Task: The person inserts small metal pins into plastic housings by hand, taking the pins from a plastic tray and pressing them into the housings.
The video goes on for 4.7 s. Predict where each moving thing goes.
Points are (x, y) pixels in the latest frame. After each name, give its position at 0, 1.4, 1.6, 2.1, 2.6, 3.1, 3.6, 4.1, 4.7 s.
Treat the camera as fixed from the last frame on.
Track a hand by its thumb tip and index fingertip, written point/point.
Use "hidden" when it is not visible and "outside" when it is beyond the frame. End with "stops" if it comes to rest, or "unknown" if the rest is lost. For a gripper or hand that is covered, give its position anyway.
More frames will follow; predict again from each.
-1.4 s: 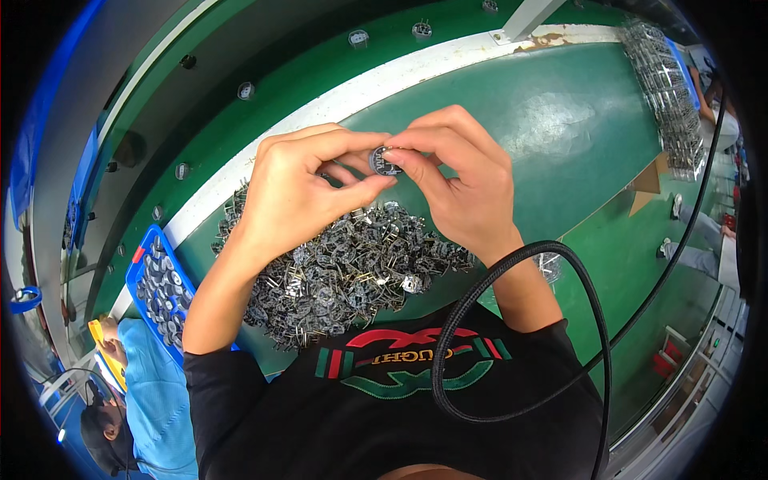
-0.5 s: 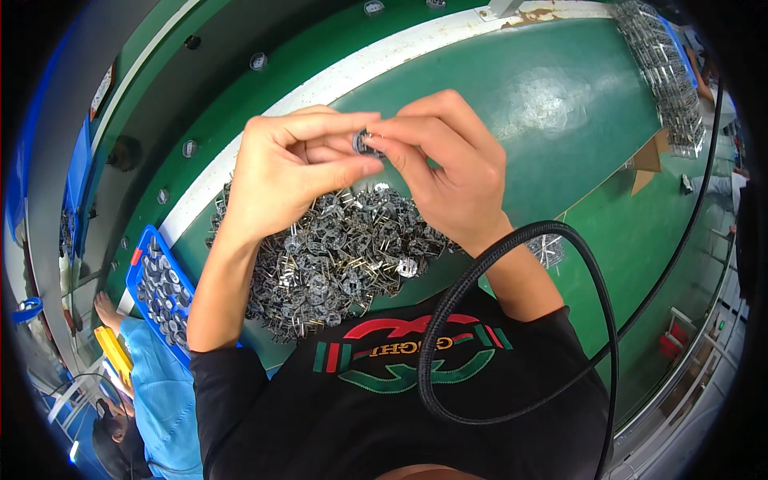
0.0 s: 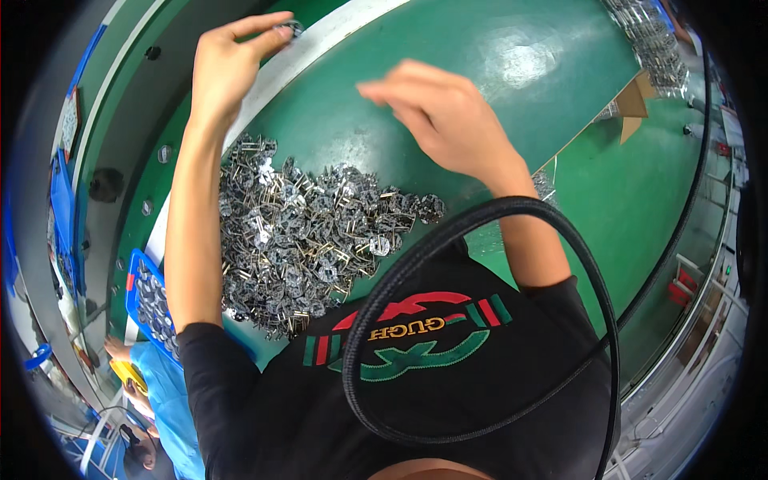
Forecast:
gray round plastic housing: hidden (296, 68) (305, 96) (338, 83) (353, 92) (319, 26) outside hidden hidden
black insert with metal pins: hidden (407, 160) (407, 130) (361, 102) (356, 93) (320, 26) outside hidden hidden
gray round plastic housing: (164, 84) (164, 84) (164, 84) (164, 84) (164, 84) (164, 84) (164, 84) outside (283, 95)
black insert with metal pins: hidden hidden hidden hidden hidden hidden (408, 146) (422, 145) (370, 93)
left hand: (286, 31)/(286, 16) (279, 71)/(296, 49) (288, 113)/(298, 83) (335, 115)/(337, 59) (353, 125)/(337, 63) (312, 27)/(312, 14) outside outside (290, 127)/(275, 82)
right hand: (395, 106)/(370, 97) (414, 161)/(403, 148) (413, 133)/(408, 112) (371, 94)/(379, 59) (374, 78)/(378, 57) (430, 101)/(421, 86) (429, 150)/(431, 141) (447, 144)/(441, 136) (429, 72)/(429, 68)

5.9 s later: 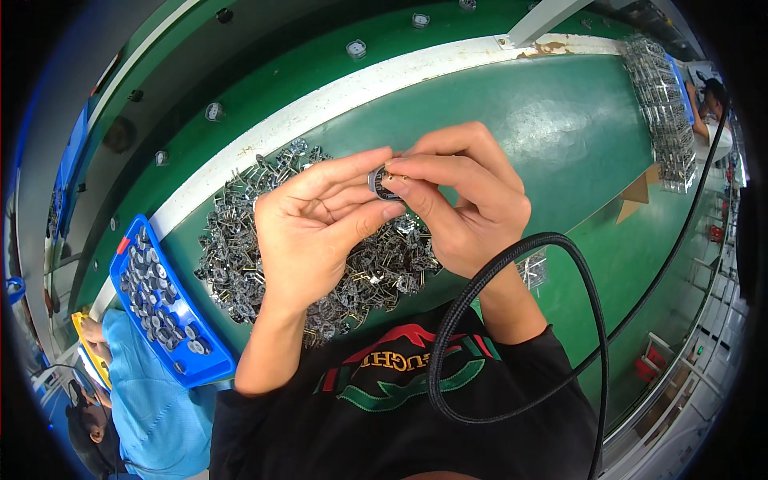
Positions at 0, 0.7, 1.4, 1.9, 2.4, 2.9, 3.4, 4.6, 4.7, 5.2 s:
gray round plastic housing: (380, 182) (321, 39) (335, 28) hidden hidden hidden hidden hidden hidden hidden
black insert with metal pins: (389, 184) (317, 41) (335, 28) hidden hidden hidden hidden hidden hidden hidden
gray round plastic housing: (355, 49) (355, 49) (447, 6) (423, 130) (384, 160) (390, 138) (383, 35) hidden hidden hidden
black insert with metal pins: hidden (436, 222) (458, 205) (468, 143) (398, 161) (403, 143) (379, 37) hidden hidden hidden
gray round plastic housing: (214, 112) (214, 112) (214, 112) (214, 112) (214, 112) (214, 112) (214, 112) (345, 180) (371, 186) (315, 186)
black insert with metal pins: hidden hidden hidden hidden hidden hidden (433, 245) (455, 151) (452, 143) (360, 184)
left hand: (391, 209)/(380, 150) (314, 37)/(309, 32) (453, 12)/(430, 3) (426, 157)/(433, 110) (387, 184)/(392, 134) (401, 145)/(410, 119) (379, 31)/(369, 26) (327, 172)/(330, 139) (352, 179)/(355, 146) (310, 192)/(314, 151)
right hand: (394, 181)/(393, 159) (440, 220)/(445, 211) (459, 209)/(468, 204) (475, 140)/(487, 128) (403, 157)/(407, 140) (432, 150)/(418, 122) (436, 255)/(435, 241) (467, 143)/(454, 129) (463, 141)/(450, 123) (369, 179)/(358, 148)

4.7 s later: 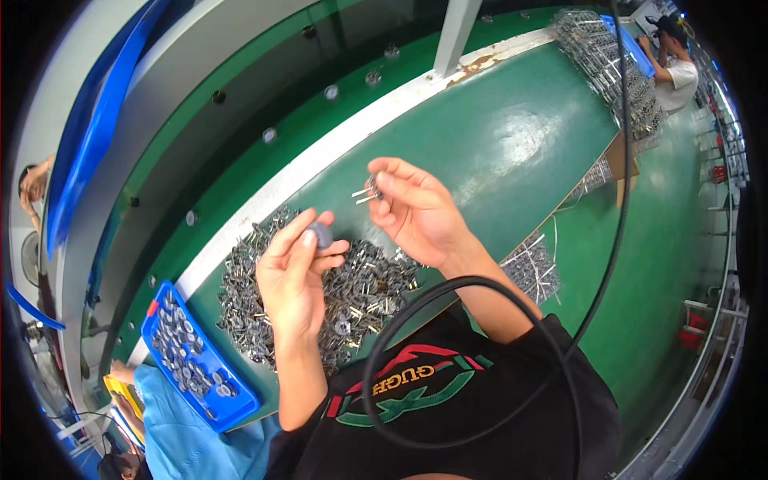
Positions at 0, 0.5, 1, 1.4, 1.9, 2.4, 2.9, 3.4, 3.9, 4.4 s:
gray round plastic housing: (318, 235) (260, 244) (248, 242) (255, 238) (269, 147) hidden hidden hidden hidden hidden
black insert with metal pins: (373, 188) (306, 235) (273, 241) (277, 243) (268, 147) hidden hidden hidden hidden hidden
gray round plastic housing: (191, 217) (191, 217) (191, 217) (191, 217) (191, 217) (191, 217) (412, 51) (364, 185) (344, 191) (376, 77)
black insert with metal pins: hidden hidden hidden hidden hidden (401, 244) (414, 235) (370, 176) (348, 192) (367, 85)
left hand: (309, 233)/(310, 209) (278, 247)/(278, 218) (278, 260)/(262, 224) (278, 260)/(260, 224) (263, 143)/(262, 136) (290, 92)/(289, 80) (380, 67)/(391, 55) (364, 196)/(367, 163) (347, 196)/(344, 172) (365, 83)/(360, 79)
right hand: (382, 184)/(368, 173) (313, 230)/(299, 210) (284, 230)/(275, 222) (283, 228)/(275, 222) (403, 240)/(401, 232) (409, 256)/(405, 249) (416, 241)/(419, 234) (379, 172)/(381, 161) (354, 184)/(347, 172) (433, 265)/(417, 248)

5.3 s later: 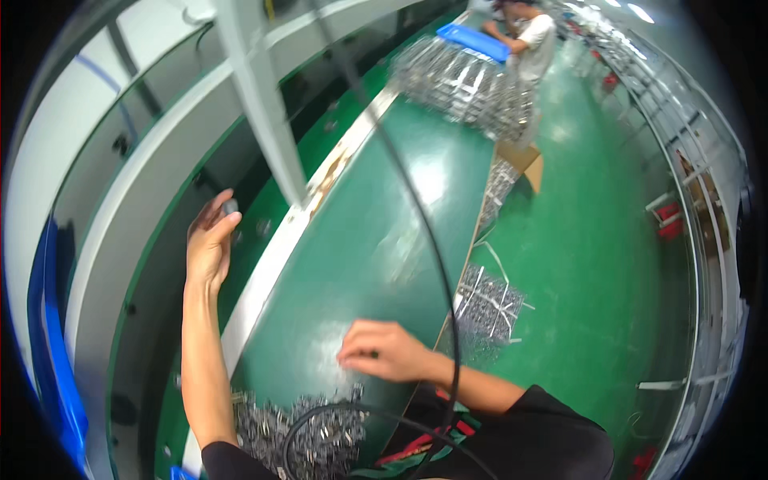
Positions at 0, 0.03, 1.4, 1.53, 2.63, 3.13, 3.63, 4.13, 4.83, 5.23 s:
gray round plastic housing: (229, 208) (224, 225) (213, 281) (221, 268) hidden hidden hidden hidden hidden hidden
black insert with metal pins: (343, 362) (337, 362) (217, 268) (225, 259) hidden hidden hidden hidden hidden hidden
gray round plastic housing: (174, 421) (174, 421) (174, 421) (174, 421) (266, 354) (286, 352) (152, 303) hidden hidden hidden
black insert with metal pins: hidden hidden hidden (354, 392) (273, 370) (278, 368) (168, 314) hidden hidden hidden
gray round plastic housing: hidden hidden hidden hidden (198, 364) (198, 364) (198, 364) (198, 364) (247, 381) (233, 410)
black insert with metal pins: hidden hidden hidden hidden hidden hidden hidden (337, 357) (274, 375) (265, 393)
left hand: (244, 216)/(239, 194) (243, 230)/(235, 204) (212, 266)/(210, 263) (215, 257)/(210, 252) (269, 384)/(244, 354) (286, 383)/(259, 350) (166, 316)/(162, 304) (198, 280)/(182, 273) (284, 390)/(259, 363) (275, 402)/(256, 379)
right hand: (348, 361)/(345, 356) (344, 360)/(340, 354) (364, 392)/(348, 389) (366, 393)/(357, 390) (280, 362)/(272, 357) (277, 362)/(271, 363) (334, 378)/(320, 373) (349, 368)/(337, 367) (281, 371)/(272, 365) (266, 386)/(254, 387)

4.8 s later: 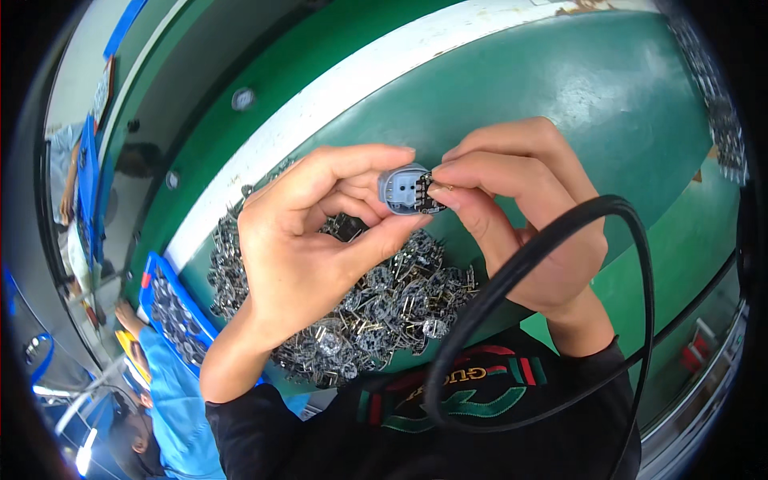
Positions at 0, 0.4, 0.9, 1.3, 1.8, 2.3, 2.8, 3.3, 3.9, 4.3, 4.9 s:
gray round plastic housing: (404, 190) (300, 255) (216, 56) hidden hidden hidden hidden hidden hidden hidden hidden
black insert with metal pins: (430, 192) (372, 213) (219, 55) hidden hidden hidden hidden hidden hidden hidden hidden
gray round plastic housing: (242, 100) (242, 100) (242, 100) (242, 100) (331, 114) (366, 232) (347, 232) (208, 97) hidden hidden hidden
black insert with metal pins: hidden hidden (465, 282) (491, 189) (477, 183) (382, 235) (366, 219) (210, 98) hidden hidden hidden
gray round plastic housing: hidden hidden hidden hidden hidden (234, 95) (234, 95) (234, 95) (263, 62) (334, 224) (333, 269)
black insert with metal pins: hidden hidden hidden hidden hidden hidden hidden hidden (435, 225) (351, 285) (312, 307)
left hand: (408, 222)/(395, 149) (373, 235)/(367, 177) (215, 55)/(213, 47) (277, 59)/(264, 31) (328, 141)/(322, 91) (371, 251)/(358, 184) (370, 247)/(361, 181) (202, 103)/(202, 94) (278, 65)/(278, 38) (353, 224)/(346, 152) (366, 261)/(356, 203)
right hand: (442, 190)/(447, 171) (383, 201)/(365, 196) (490, 277)/(469, 274) (509, 230)/(491, 211) (485, 179)/(469, 148) (391, 237)/(379, 216) (388, 219)/(355, 200) (504, 193)/(485, 177) (454, 193)/(449, 178) (395, 206)/(388, 192) (357, 232)/(349, 227)

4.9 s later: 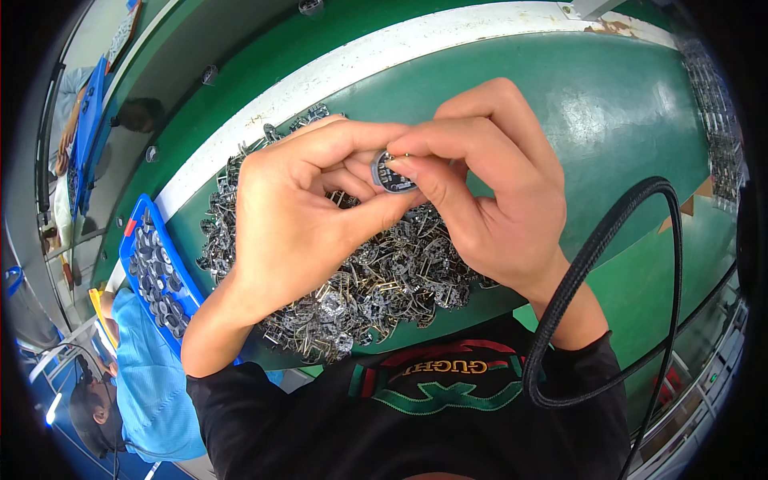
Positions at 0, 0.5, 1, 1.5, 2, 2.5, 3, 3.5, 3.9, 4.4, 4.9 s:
gray round plastic housing: (392, 170) (282, 46) (276, 6) outside outside outside hidden hidden hidden hidden hidden
black insert with metal pins: (397, 172) (292, 45) (276, 5) outside outside outside hidden hidden hidden hidden hidden
gray round plastic housing: hidden hidden hidden (277, 37) (357, 128) (322, 156) (338, 179) (211, 49) hidden hidden hidden
black insert with metal pins: hidden hidden (490, 234) (438, 174) (362, 144) (352, 153) (341, 180) (213, 48) hidden hidden hidden
gray round plastic housing: hidden hidden hidden (142, 130) (142, 130) (142, 130) (142, 130) (142, 130) (142, 130) (159, 109) (157, 254)
black insert with metal pins: hidden hidden hidden hidden hidden hidden hidden hidden hidden (384, 145) (298, 114)
left hand: (401, 199)/(403, 134) (271, 51)/(275, 31) (269, 8)/(256, 6) (271, 56)/(264, 32) (331, 157)/(333, 99) (322, 191)/(334, 115) (337, 212)/(330, 137) (202, 51)/(202, 41) (215, 45)/(202, 42) (219, 97)/(206, 74) (250, 205)/(214, 162)
right hand: (407, 156)/(405, 143) (503, 211)/(489, 194) (502, 230)/(506, 222) (444, 181)/(452, 166) (373, 138)/(369, 116) (389, 142)/(381, 117) (375, 158)/(365, 151) (392, 154)/(365, 144) (396, 153)/(391, 144) (404, 139)/(396, 133) (308, 118)/(282, 101)

